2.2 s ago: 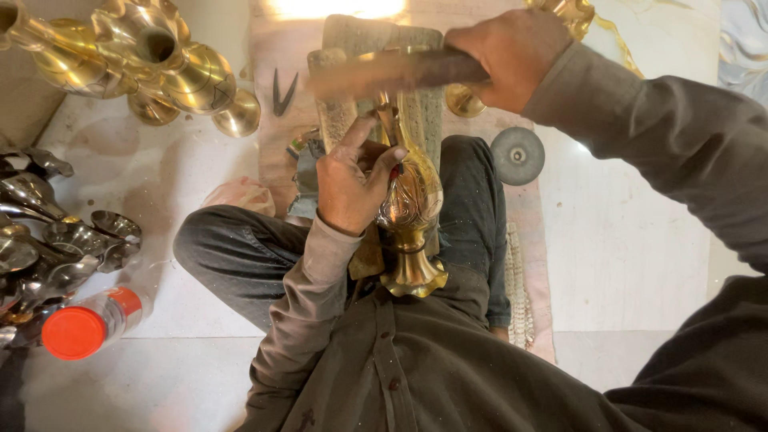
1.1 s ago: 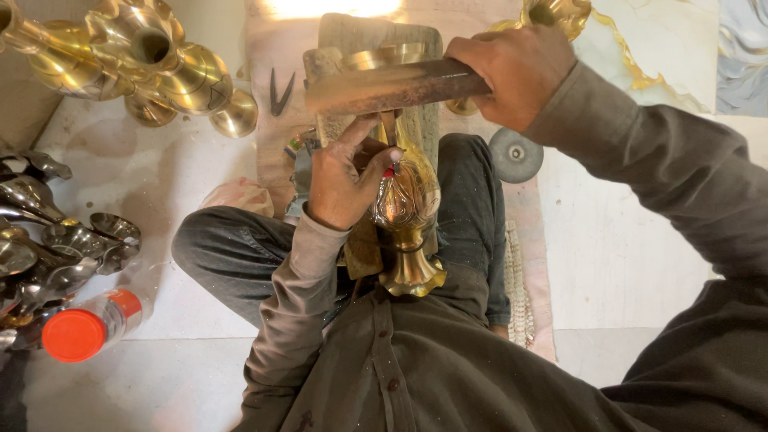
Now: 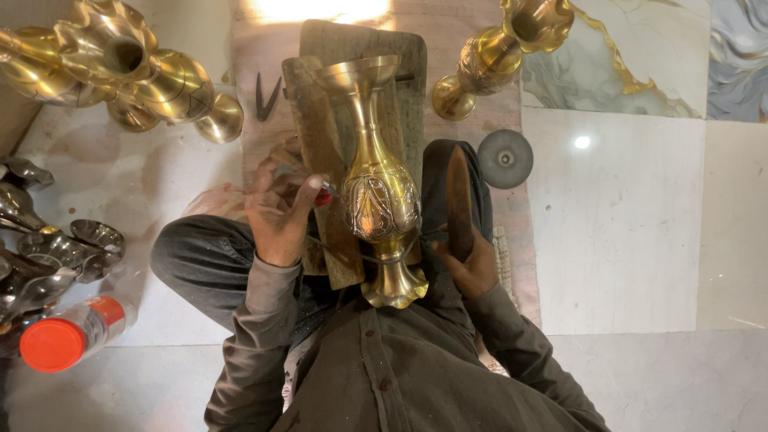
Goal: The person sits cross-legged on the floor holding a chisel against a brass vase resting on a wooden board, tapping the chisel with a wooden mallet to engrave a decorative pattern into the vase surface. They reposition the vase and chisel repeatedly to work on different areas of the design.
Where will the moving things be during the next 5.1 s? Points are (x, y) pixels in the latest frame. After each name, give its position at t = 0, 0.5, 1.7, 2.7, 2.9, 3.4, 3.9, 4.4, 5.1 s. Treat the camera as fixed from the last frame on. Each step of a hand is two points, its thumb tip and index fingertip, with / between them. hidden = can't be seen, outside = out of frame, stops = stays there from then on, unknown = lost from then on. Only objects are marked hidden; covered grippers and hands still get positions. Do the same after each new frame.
wooden mallet stick: (458, 204) (437, 211) (434, 174) (419, 137) (351, 150) (346, 169) (357, 150) (344, 166) (332, 135)
small engraving chisel: (300, 180) (302, 198) (347, 180) (345, 170) (344, 170) (345, 168) (346, 166) (345, 168) (343, 172)
left hand: (315, 178)/(291, 146) (314, 198)/(300, 169) (359, 190)/(338, 169) (358, 177)/(335, 150) (357, 178)/(333, 154) (354, 179)/(325, 151) (358, 174)/(332, 146) (356, 175)/(340, 166) (356, 182)/(338, 160)
right hand: (435, 246)/(445, 226) (429, 253)/(449, 223) (460, 228)/(478, 183) (508, 150)/(468, 133) (482, 168)/(438, 155) (474, 178)/(417, 157) (492, 165)/(440, 147) (465, 177)/(419, 149) (489, 180)/(467, 159)

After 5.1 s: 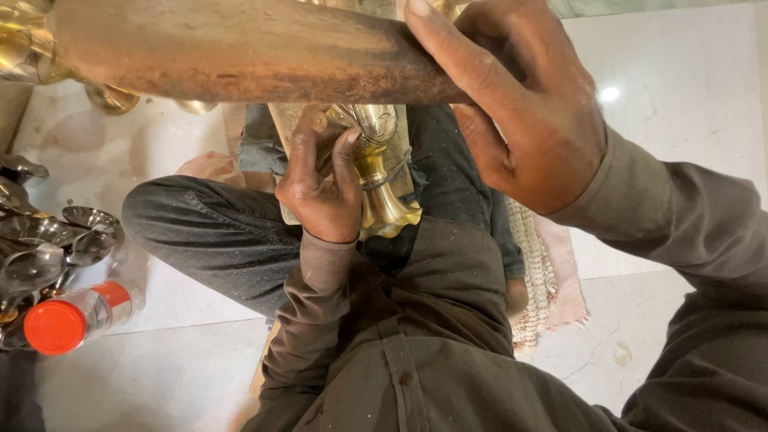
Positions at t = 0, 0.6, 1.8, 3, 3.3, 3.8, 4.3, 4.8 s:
wooden mallet stick: (288, 50) (375, 87) (330, 94) (305, 67) (371, 102) (359, 114) (375, 109) (347, 137)
left hand: (345, 134)/(321, 110) (350, 136)/(324, 110) (352, 136)/(341, 130) (352, 142)/(328, 121) (353, 141)/(341, 129) (348, 147)/(340, 134) (352, 150)/(340, 138) (343, 160)/(339, 152)
right hand: (482, 88)/(443, 44) (487, 78)/(427, 59) (469, 85)/(409, 52) (482, 86)/(429, 61) (459, 84)/(394, 54) (487, 96)/(436, 63) (483, 97)/(423, 81) (484, 114)/(433, 87)

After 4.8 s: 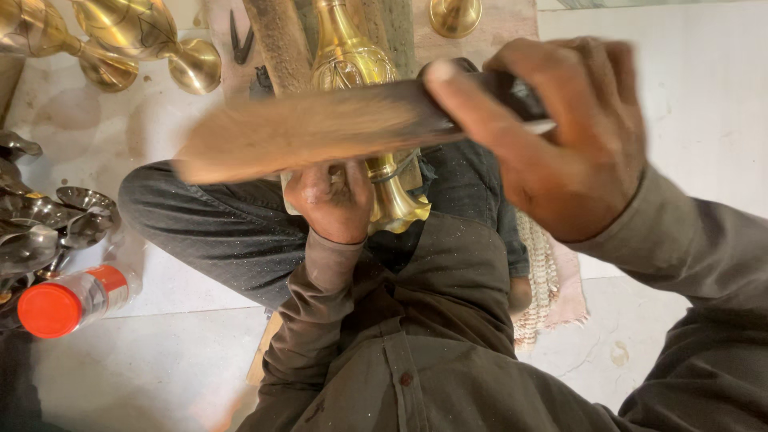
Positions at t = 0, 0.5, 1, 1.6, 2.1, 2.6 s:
wooden mallet stick: (354, 124) (415, 85) (426, 95) (376, 68) (360, 122) (377, 132)
small engraving chisel: hidden (282, 132) (337, 120) (337, 119) hidden hidden
left hand: (347, 149)/(343, 140) (309, 127)/(268, 107) (353, 129)/(328, 110) (353, 124)/(324, 96) (353, 145)/(348, 131) (352, 150)/(348, 137)
right hand: (497, 105)/(446, 74) (490, 136)/(486, 80) (488, 146)/(484, 94) (510, 97)/(484, 45) (477, 102)/(423, 87) (477, 120)/(432, 105)

